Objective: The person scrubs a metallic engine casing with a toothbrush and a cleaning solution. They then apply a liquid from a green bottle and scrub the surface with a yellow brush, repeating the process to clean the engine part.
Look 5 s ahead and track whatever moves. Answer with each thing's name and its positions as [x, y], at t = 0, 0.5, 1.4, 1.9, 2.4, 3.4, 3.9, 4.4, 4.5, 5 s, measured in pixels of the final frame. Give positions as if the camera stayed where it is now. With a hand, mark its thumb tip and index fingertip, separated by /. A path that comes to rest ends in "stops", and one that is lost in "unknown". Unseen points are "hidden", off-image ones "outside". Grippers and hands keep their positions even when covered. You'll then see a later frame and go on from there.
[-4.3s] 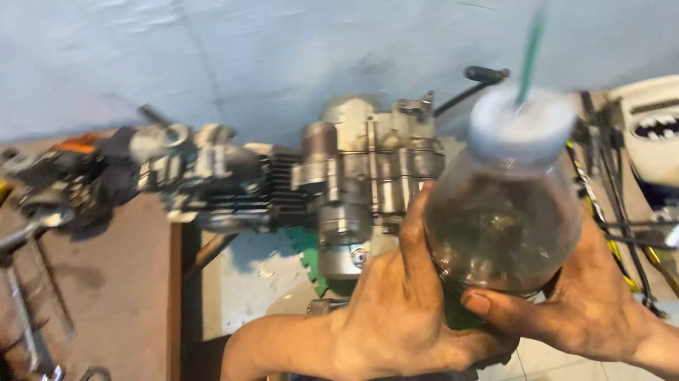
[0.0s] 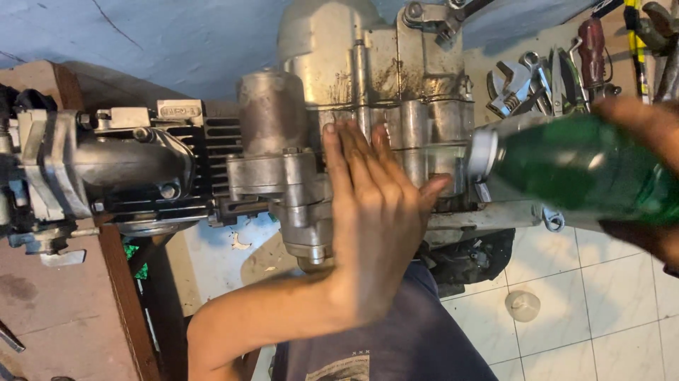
green plastic bottle with nozzle: [584, 169] [592, 110] [602, 41] [583, 45] [564, 49] [515, 39] stops
yellow paintbrush: hidden hidden outside outside outside hidden hidden [497, 183] [478, 188] [489, 172]
left hand: [448, 180]/[369, 136] [417, 183]/[369, 136] [347, 230]/[359, 195] [378, 243]/[380, 209] [365, 169]/[413, 125] [426, 238]/[448, 182] [383, 216]/[395, 177] [360, 226]/[357, 205] [363, 232]/[356, 203] [339, 180]/[355, 156]

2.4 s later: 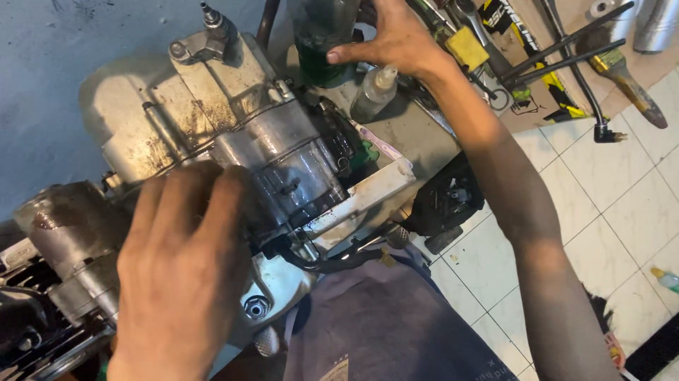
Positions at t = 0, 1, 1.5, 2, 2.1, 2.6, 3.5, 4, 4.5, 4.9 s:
green plastic bottle with nozzle: [324, 37] [267, 60] stops
yellow paintbrush: [621, 76] hidden hidden [382, 160] [361, 176] [335, 173] [372, 147] [332, 109] [343, 168] [369, 202]
left hand: [220, 232]/[235, 172] [293, 273]/[279, 217] [244, 274]/[232, 235] [253, 279]/[243, 261] [255, 286]/[237, 262] [204, 253]/[206, 225] [172, 250]/[137, 217] [174, 250]/[155, 212] [172, 246]/[135, 222] [172, 268]/[138, 229]

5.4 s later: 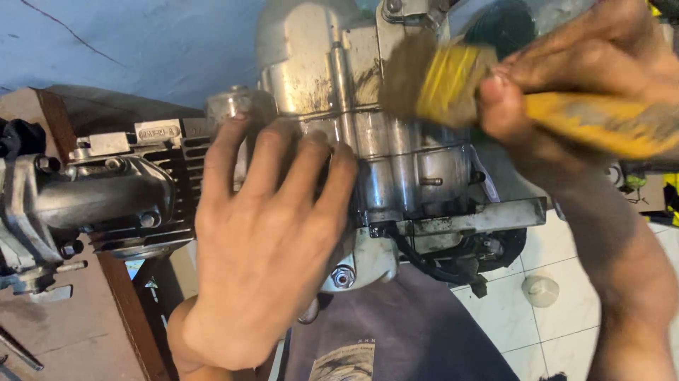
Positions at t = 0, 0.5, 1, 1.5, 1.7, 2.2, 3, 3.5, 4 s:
yellow paintbrush: [530, 106] [596, 118] [568, 149] [569, 134] [593, 131] [609, 125] [562, 104] [542, 84] [573, 205]
left hand: [325, 186]/[331, 151] [342, 184]/[358, 144] [366, 179]/[361, 140] [374, 185]/[370, 139] [364, 187]/[376, 138] [380, 189]/[373, 142] [382, 189]/[379, 139] [367, 191]/[374, 141] [424, 308]/[421, 254]
right hand: [510, 92]/[528, 95] [595, 107]/[613, 99] [548, 142]/[567, 146] [549, 122]/[565, 136] [593, 110]/[600, 129] [598, 124]/[599, 111] [516, 108]/[544, 104] [531, 81]/[537, 86] [566, 211]/[600, 197]

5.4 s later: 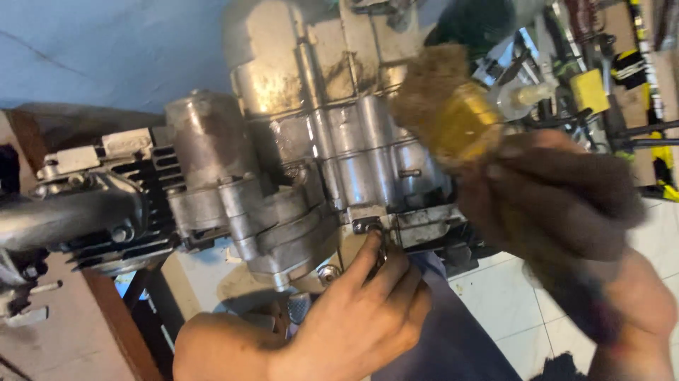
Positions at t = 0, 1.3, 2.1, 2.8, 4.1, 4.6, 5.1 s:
yellow paintbrush: [504, 185] [571, 146] [558, 110] [533, 170] [535, 189] [519, 179] [550, 186]
left hand: [410, 310]/[404, 283] [406, 308]/[405, 279] [445, 285]/[413, 216] [435, 278]/[409, 215] [465, 268]/[439, 221] [452, 256]/[434, 194] [437, 305]/[416, 269]
right hand: [448, 186]/[459, 177] [547, 97]/[575, 98] [528, 105]/[539, 110] [498, 158]/[516, 154] [506, 183]/[527, 169] [493, 174]/[506, 161] [519, 186]/[534, 182]

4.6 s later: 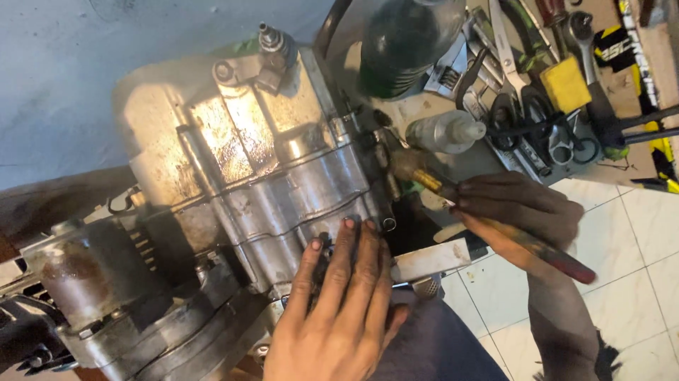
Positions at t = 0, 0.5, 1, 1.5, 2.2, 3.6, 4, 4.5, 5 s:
green plastic bottle with nozzle: [408, 42] [408, 42] [408, 42] [408, 42] [408, 42] [408, 42] [424, 35] [507, 1] [603, 96]
yellow paintbrush: [483, 214] [527, 212] [521, 216] [506, 239] outside [543, 102] [536, 115] [527, 133] [516, 153]
left hand: [404, 315]/[380, 248] [394, 365]/[374, 323] [391, 360]/[378, 325] [402, 355]/[367, 294] [334, 333]/[338, 311] [317, 298]/[314, 253] [333, 296]/[332, 238] [319, 276]/[316, 219] [326, 265]/[345, 212]
right hand: [455, 207]/[467, 195] [491, 213]/[507, 207] [495, 229]/[508, 219] [477, 241]/[504, 239] outside [516, 126]/[557, 79] [435, 41]/outside [545, 38]/outside [588, 131]/[556, 60]

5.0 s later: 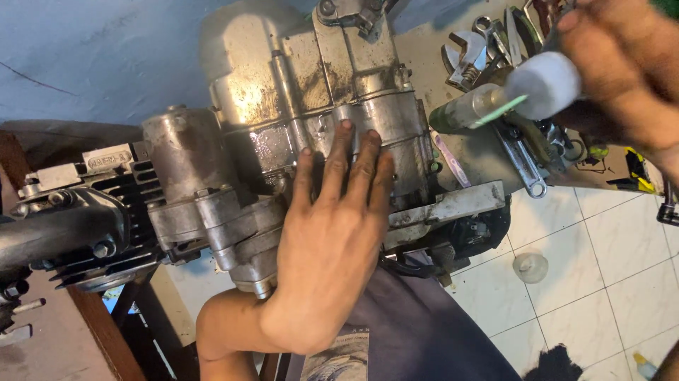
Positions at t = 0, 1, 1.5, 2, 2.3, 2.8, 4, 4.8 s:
green plastic bottle with nozzle: [594, 64] [606, 72] [585, 63] [584, 45] [567, 40] [552, 61] [545, 57] [455, 8]
left hand: [358, 201]/[381, 153] [380, 228]/[373, 218] [416, 244]/[420, 211] [425, 266]/[402, 202] [408, 240]/[385, 196] [442, 265]/[394, 198] [276, 172]/[315, 150] [252, 155]/[244, 110]
right hand: [577, 103]/[557, 42] [540, 81]/[527, 62] [503, 111]/[487, 93] [478, 99]/[460, 67] [466, 78]/[451, 53] [482, 103]/[476, 64] [500, 107]/[480, 60] [480, 1]/outside

